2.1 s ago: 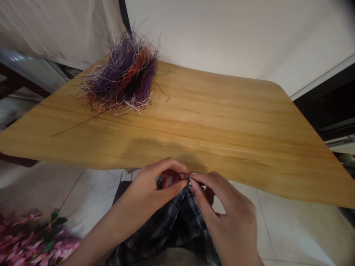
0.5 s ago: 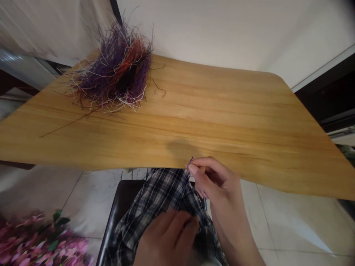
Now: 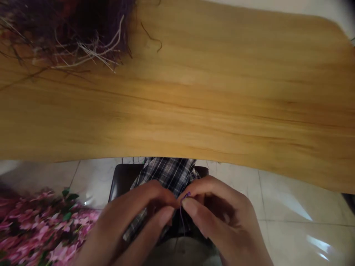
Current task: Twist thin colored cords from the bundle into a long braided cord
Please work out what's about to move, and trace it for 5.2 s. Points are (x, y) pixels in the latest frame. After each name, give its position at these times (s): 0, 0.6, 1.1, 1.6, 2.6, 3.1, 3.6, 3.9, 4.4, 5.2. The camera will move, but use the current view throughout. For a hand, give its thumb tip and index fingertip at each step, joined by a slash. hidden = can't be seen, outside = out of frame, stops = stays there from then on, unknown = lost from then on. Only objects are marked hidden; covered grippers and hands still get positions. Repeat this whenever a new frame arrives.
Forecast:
thin purple and brown braided cord: (185, 197) (178, 191) (178, 196) (183, 185) (177, 181) (179, 184) (178, 179) (181, 182) (186, 182) (192, 182)
left hand: (167, 208)/(168, 211) (179, 195)/(171, 205) (173, 195)/(170, 208) (179, 184)/(182, 189) (181, 178)/(179, 185) (184, 184)/(182, 188) (181, 183)/(180, 187) (182, 182)/(180, 190) (183, 183)/(184, 191) (191, 190)/(188, 203)
right hand: (181, 197)/(180, 204) (174, 205)/(178, 197) (184, 202)/(183, 202) (188, 190)/(187, 196) unknown

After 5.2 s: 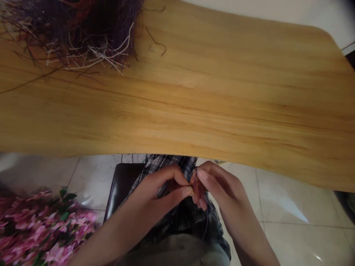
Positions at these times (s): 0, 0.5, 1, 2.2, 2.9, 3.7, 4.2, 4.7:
thin purple and brown braided cord: (194, 179) (194, 185) (190, 183) (182, 180) (181, 180) (174, 182) (170, 173) (173, 180)
left hand: (192, 186)/(189, 198) (190, 184)/(185, 197) (188, 183)/(184, 192) unknown
right hand: (197, 171)/(198, 188) (197, 181)/(197, 191) (191, 183)/(191, 186) (182, 182)/(184, 185) (179, 190)/(182, 189) (181, 184)/(182, 191) unknown

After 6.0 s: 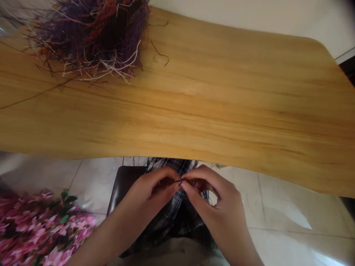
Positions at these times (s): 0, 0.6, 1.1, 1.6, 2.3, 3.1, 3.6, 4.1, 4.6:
thin purple and brown braided cord: (180, 181) (181, 177) (183, 175) (187, 177) (179, 184) (181, 185) (180, 182) (178, 179) (169, 168)
left hand: (181, 183)/(181, 190) (173, 182)/(177, 186) (172, 219)/(188, 211) unknown
right hand: (184, 183)/(183, 184) (184, 177)/(185, 182) (184, 174)/(184, 179) (186, 177)/(185, 181) (182, 187)/(183, 186) (185, 190)/(185, 193) (185, 188)/(186, 190) (191, 181)/(189, 183) (182, 226)/(171, 232)

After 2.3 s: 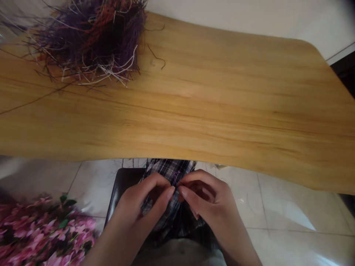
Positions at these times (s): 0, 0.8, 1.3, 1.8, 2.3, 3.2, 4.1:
thin purple and brown braided cord: (176, 184) (179, 185) (178, 183) (176, 179) (167, 169) (182, 183) (184, 189)
left hand: (171, 189)/(171, 199) (177, 183)/(176, 192) (177, 179)/(171, 199) (178, 179)/(177, 189) (176, 169)/(177, 178) (184, 179)/(179, 194) (187, 187)/(182, 197)
right hand: (180, 187)/(180, 186) (182, 190)/(183, 192) (183, 188)/(184, 190) (188, 181)/(187, 183) (180, 225)/(169, 231) (186, 183)/(183, 196) (186, 189)/(189, 196)

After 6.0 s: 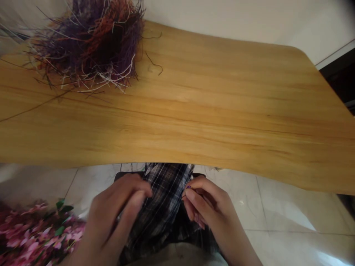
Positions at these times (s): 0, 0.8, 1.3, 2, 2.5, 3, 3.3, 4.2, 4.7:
thin purple and brown braided cord: (186, 190) (184, 193) (187, 196) (178, 179) (168, 170) (175, 178) (181, 183) (185, 187) (188, 186)
right hand: (187, 189)/(187, 202) (186, 197)/(187, 199) (188, 196)/(190, 200) (211, 192)/(205, 194) (174, 236)/(165, 256) unknown

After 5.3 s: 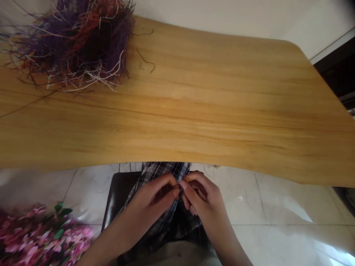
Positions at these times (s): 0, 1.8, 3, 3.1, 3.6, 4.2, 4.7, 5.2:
thin purple and brown braided cord: (180, 184) (187, 180) (175, 184) (175, 184) (167, 168) (171, 176) (181, 179) (182, 179)
left hand: (180, 187)/(177, 200) (153, 216)/(160, 198) (177, 182)/(177, 192) (177, 182)/(177, 191) (173, 166)/(174, 175) (177, 175)/(176, 183) (182, 183)/(181, 179) (185, 182)/(183, 188)
right hand: (181, 181)/(183, 190) (187, 181)/(189, 183) (183, 187)/(183, 192) (185, 187)/(183, 192) (171, 227)/(163, 229) (200, 211)/(193, 199) (188, 180)/(187, 179) (188, 180)/(186, 180)

